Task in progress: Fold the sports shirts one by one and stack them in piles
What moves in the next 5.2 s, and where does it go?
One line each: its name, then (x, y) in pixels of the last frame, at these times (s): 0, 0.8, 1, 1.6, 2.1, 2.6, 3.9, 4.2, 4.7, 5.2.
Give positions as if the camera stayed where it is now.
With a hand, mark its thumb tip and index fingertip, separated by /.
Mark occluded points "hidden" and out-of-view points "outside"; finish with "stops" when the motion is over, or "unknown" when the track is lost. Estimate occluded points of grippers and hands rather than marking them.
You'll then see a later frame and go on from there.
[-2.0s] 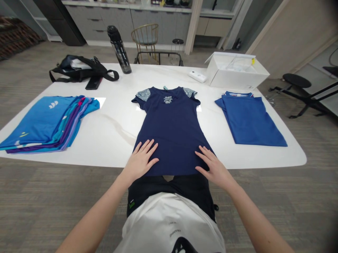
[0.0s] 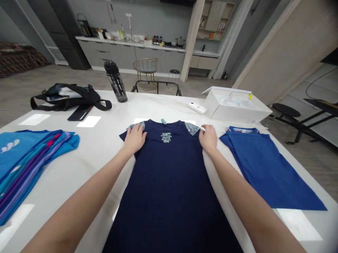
navy sports shirt with patterned shoulders: (168, 183) (163, 167) (162, 164) (164, 166) (165, 165) (165, 168) (167, 176) (167, 176) (163, 170) (164, 168)
left hand: (146, 132)/(143, 125) (150, 119)/(147, 114) (150, 116)/(146, 111) (156, 129)/(152, 122) (160, 149)/(157, 138) (167, 181)/(164, 164) (159, 196)/(159, 178) (164, 193)/(164, 175) (209, 172)/(212, 171) (200, 138)/(198, 134)
right hand: (201, 130)/(201, 126) (171, 119)/(176, 116) (170, 117)/(175, 113) (187, 121)/(192, 117) (184, 142)/(188, 135) (186, 171)/(190, 157) (197, 200)/(190, 187) (200, 191)/(197, 176) (197, 135)/(198, 130) (195, 123)/(198, 122)

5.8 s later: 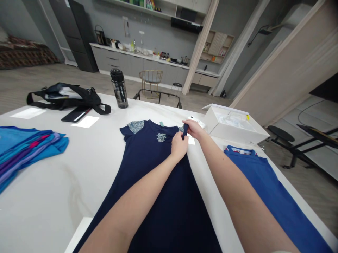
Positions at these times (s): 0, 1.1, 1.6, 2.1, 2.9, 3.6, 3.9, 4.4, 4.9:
navy sports shirt with patterned shoulders: (156, 184) (155, 182) (153, 196) (153, 197) (149, 208) (142, 203) (143, 203) (144, 198) (148, 202)
left hand: (185, 136)/(186, 137) (159, 138)/(156, 130) (169, 163)/(173, 157) (173, 173)/(178, 174) (175, 173)/(180, 176) (174, 165)/(169, 158) (162, 168)/(166, 160) (170, 167)/(172, 159) (167, 165)/(168, 156)
right hand: (181, 122)/(185, 123) (173, 130)/(173, 127) (175, 165)/(174, 160) (177, 188)/(181, 184) outside/(190, 250) outside outside outside/(176, 249) outside

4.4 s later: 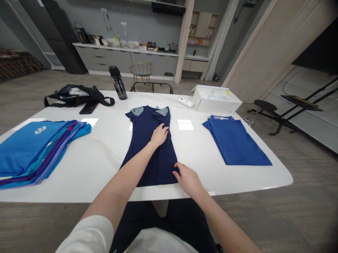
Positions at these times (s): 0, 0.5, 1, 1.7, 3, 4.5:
left hand: (167, 131)/(168, 128) (165, 131)/(165, 126) (158, 116)/(154, 113) (158, 112)/(155, 113) (151, 105)/(153, 103) (177, 137)/(179, 137)
right hand: (176, 172)/(175, 168) (178, 177)/(179, 176) (169, 129)/(170, 130) (168, 114)/(168, 113) (164, 106)/(163, 106) (166, 108)/(168, 107)

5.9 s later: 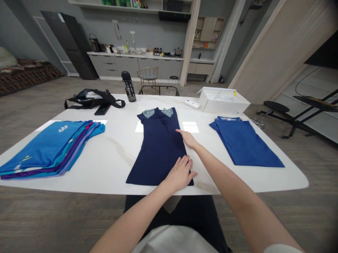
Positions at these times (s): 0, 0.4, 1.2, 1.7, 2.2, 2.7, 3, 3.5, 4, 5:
navy sports shirt with patterned shoulders: (160, 146) (160, 146) (162, 151) (162, 148) (159, 146) (160, 145) (162, 143) (166, 142) (166, 144) (169, 150)
left hand: (197, 173)/(192, 160) (186, 169)/(189, 166) (158, 133)/(159, 131) (143, 115)/(140, 113) (151, 110)/(153, 110) (153, 118)/(153, 114) (156, 116)/(156, 115) (165, 121)/(168, 115) (166, 124)/(168, 122) (163, 131)/(165, 132)
right hand: (181, 131)/(174, 129) (172, 144)/(172, 136) (164, 132)/(166, 125) (162, 122)/(162, 123) (149, 106)/(150, 112) (156, 109)/(155, 111) (161, 108)/(161, 110) (168, 108)/(167, 109) (170, 113)/(170, 111) (165, 126)/(165, 122)

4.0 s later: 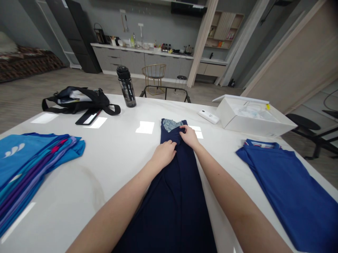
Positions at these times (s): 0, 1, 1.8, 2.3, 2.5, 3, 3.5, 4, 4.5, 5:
navy sports shirt with patterned shoulders: (173, 183) (177, 197) (177, 197) (181, 202) (183, 207) (186, 219) (185, 217) (187, 216) stops
left hand: (175, 151)/(177, 146) (171, 166)/(172, 165) (153, 207)/(159, 194) (153, 234)/(154, 221) (152, 252)/(157, 231) outside outside outside outside outside
right hand: (181, 131)/(180, 127) (174, 155)/(174, 146) (166, 173)/(163, 172) (151, 196)/(153, 189) (158, 199)/(157, 193) (165, 248)/(168, 232) outside outside outside outside

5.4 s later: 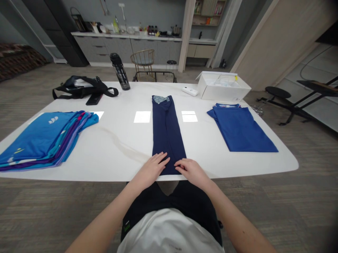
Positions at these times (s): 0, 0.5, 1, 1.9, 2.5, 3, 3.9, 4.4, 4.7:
left hand: (164, 166)/(170, 159) (165, 144)/(166, 136) (164, 130)/(167, 124) (174, 129)/(173, 121) (171, 152)/(171, 142) (172, 160)/(171, 149) (146, 169)/(160, 172) (155, 172)/(164, 173) (158, 167)/(165, 170)
right hand: (177, 167)/(174, 167) (170, 156)/(168, 146) (165, 151)/(165, 140) (166, 156)/(165, 145) (173, 170)/(168, 161) (174, 169)/(172, 168) (193, 164)/(187, 167) (191, 171)/(186, 172) (189, 168)/(188, 170)

